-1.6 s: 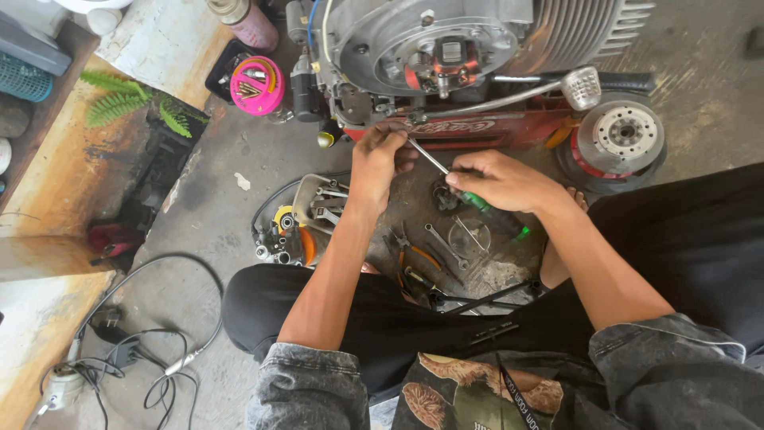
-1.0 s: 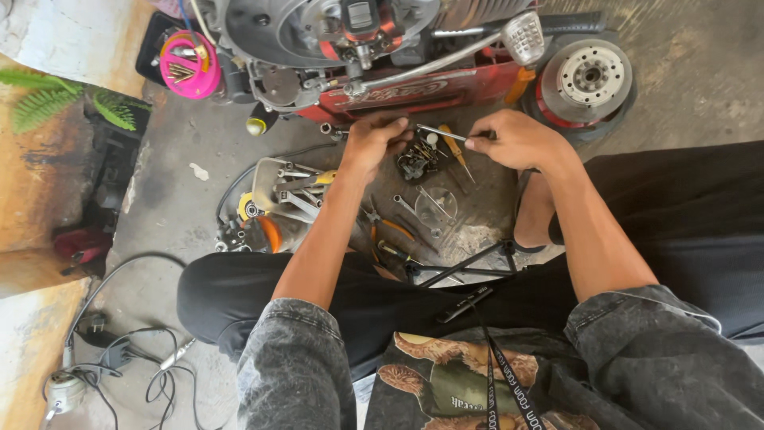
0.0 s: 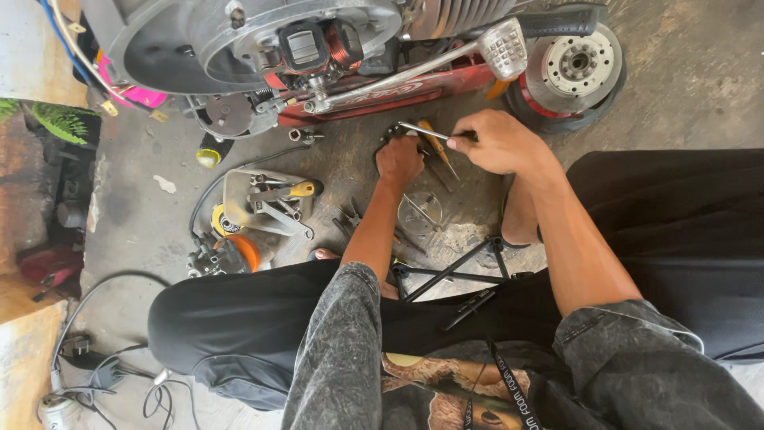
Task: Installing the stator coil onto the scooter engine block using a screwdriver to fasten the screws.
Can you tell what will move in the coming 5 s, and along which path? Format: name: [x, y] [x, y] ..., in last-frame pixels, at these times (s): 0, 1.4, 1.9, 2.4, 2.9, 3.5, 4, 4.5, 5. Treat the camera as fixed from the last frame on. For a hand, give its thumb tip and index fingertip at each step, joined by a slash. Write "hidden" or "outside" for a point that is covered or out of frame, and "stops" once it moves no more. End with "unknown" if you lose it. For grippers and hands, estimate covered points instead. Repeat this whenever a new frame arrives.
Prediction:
green-handled screwdriver: [454, 140] [386, 235] [378, 245] [377, 248] [374, 243] [378, 230] [378, 233] [380, 226] [369, 196]
left hand: [421, 155]/[419, 151] [369, 202]/[379, 185] [363, 218]/[375, 202] [363, 215]/[372, 198] [359, 210]/[372, 193] [357, 194]/[369, 184] [354, 188]/[366, 183] [369, 159]/[368, 123] [347, 131]/[350, 102]
right hand: [454, 144]/[452, 145] [365, 232]/[383, 253] [361, 233]/[382, 259] [369, 234]/[402, 263] [375, 232]/[390, 254] [384, 227]/[372, 227] [391, 244]/[379, 237] [378, 254]/[357, 209] [371, 203]/[350, 168]

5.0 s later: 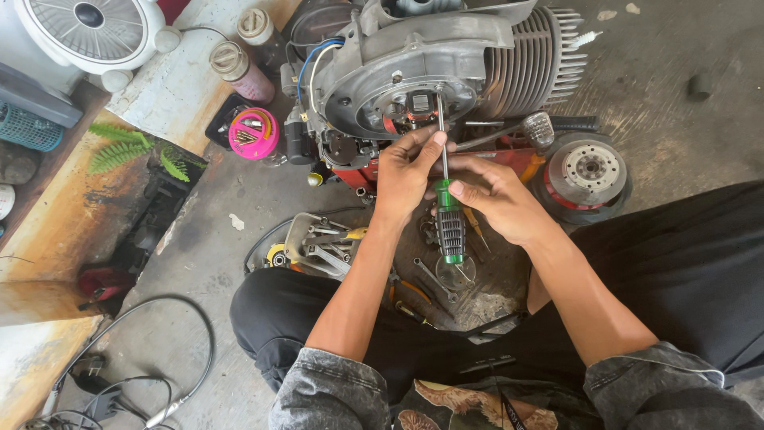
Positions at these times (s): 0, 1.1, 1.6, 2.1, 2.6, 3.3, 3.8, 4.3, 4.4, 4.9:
left hand: [443, 138]/[444, 128] [447, 131]/[447, 128] [459, 129]/[453, 130] [457, 127]/[451, 130] [458, 127]/[453, 129] [453, 128]/[452, 131] [453, 128]/[456, 128] [456, 131]/[450, 132] stops
right hand: [450, 182]/[438, 164] [456, 181]/[435, 162] [461, 176]/[443, 179] [465, 213]/[436, 220] [463, 210]/[443, 223] [450, 194]/[430, 212] [461, 188]/[440, 202] [458, 185]/[457, 191] [459, 179]/[456, 185] [462, 171]/[448, 178]

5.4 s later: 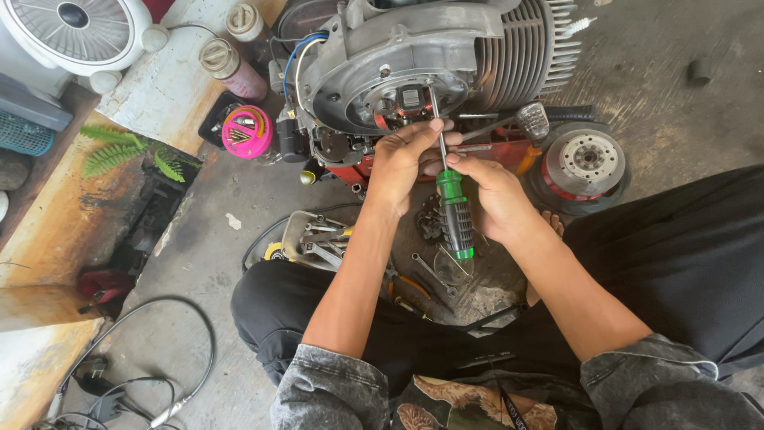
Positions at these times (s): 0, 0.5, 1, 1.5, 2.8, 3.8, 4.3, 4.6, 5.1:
left hand: [443, 122]/[448, 124] [449, 119]/[446, 125] [446, 123]/[444, 126] [452, 123]/[448, 127] [365, 96]/[399, 128] stops
right hand: [448, 157]/[443, 168] [444, 158]/[437, 164] [445, 158]/[443, 167] [444, 157]/[442, 164] [437, 154]/[434, 161] [430, 157]/[428, 163] [430, 140]/[427, 159] [436, 148]/[432, 160] [432, 140]/[432, 160]

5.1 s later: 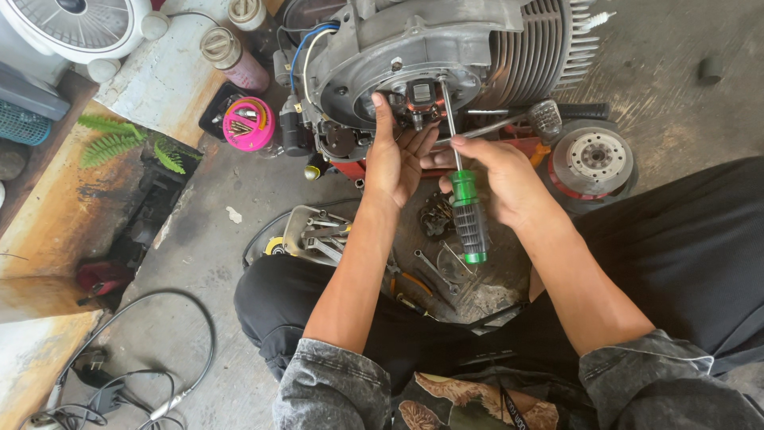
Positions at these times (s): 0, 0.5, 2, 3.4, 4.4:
green-handled screwdriver: [461, 172] [458, 173] [463, 173] [476, 197] [505, 213]
stator coil plate with wires: [419, 100] [420, 100] [418, 99] [418, 102] [413, 153]
small metal screw: [443, 78] [443, 77] [442, 77] [445, 103] [475, 111]
left hand: [372, 92]/[409, 121] [373, 92]/[410, 119] [369, 90]/[411, 112] [371, 92]/[411, 113] [376, 132]/[400, 149]
right hand: [446, 136]/[445, 157] [442, 144]/[445, 160] [445, 127]/[444, 129] [466, 152]/[447, 107] [494, 167]/[479, 112]

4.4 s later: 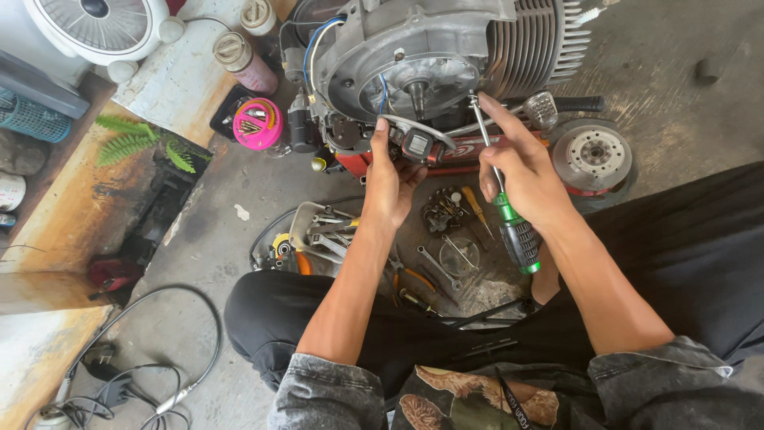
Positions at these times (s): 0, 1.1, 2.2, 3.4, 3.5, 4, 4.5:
green-handled screwdriver: [503, 193] [487, 190] [483, 179] [479, 194] [473, 198] [478, 204] [479, 207]
stator coil plate with wires: [415, 141] [445, 188] [439, 194] [444, 218] [439, 222] [447, 233] [447, 235]
small metal screw: [473, 97] [453, 143] [466, 132] [451, 154] [445, 160] [445, 162] [441, 169]
left hand: [380, 119]/[403, 140] [415, 147]/[443, 179] [338, 3]/[338, 3] [411, 115]/[413, 118] [414, 124]/[412, 128] [406, 145]/[409, 154] [397, 123]/[394, 98]
right hand: [491, 149]/[477, 98] [473, 191]/[461, 147] [475, 191]/[476, 135] [471, 208]/[456, 153] [470, 213]/[453, 161] [475, 216]/[454, 160] [474, 221]/[448, 167]

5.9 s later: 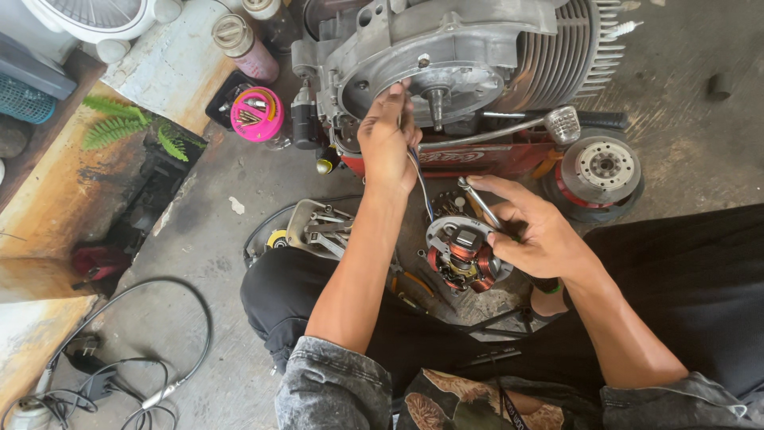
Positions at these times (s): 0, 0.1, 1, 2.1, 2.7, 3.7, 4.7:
green-handled screwdriver: [499, 225] [501, 224] [501, 223] [473, 260] [495, 250] [476, 226] hidden
stator coil plate with wires: [466, 251] [468, 250] [471, 253] [449, 295] [421, 295] [377, 263] [377, 257]
small metal screw: [462, 182] [464, 180] [464, 179] [423, 222] [442, 181] hidden hidden
left hand: [393, 88]/[408, 83] [392, 91]/[407, 87] [416, 132]/[426, 142] [414, 258]/[441, 251] [385, 251]/[403, 263] [323, 234]/[347, 231] [327, 234]/[350, 229]
right hand: [495, 237]/[470, 177] [494, 236]/[471, 177] [497, 234]/[473, 174] [469, 271]/[434, 218] [472, 219]/[447, 177] [478, 233]/[464, 220] [472, 233]/[461, 223]

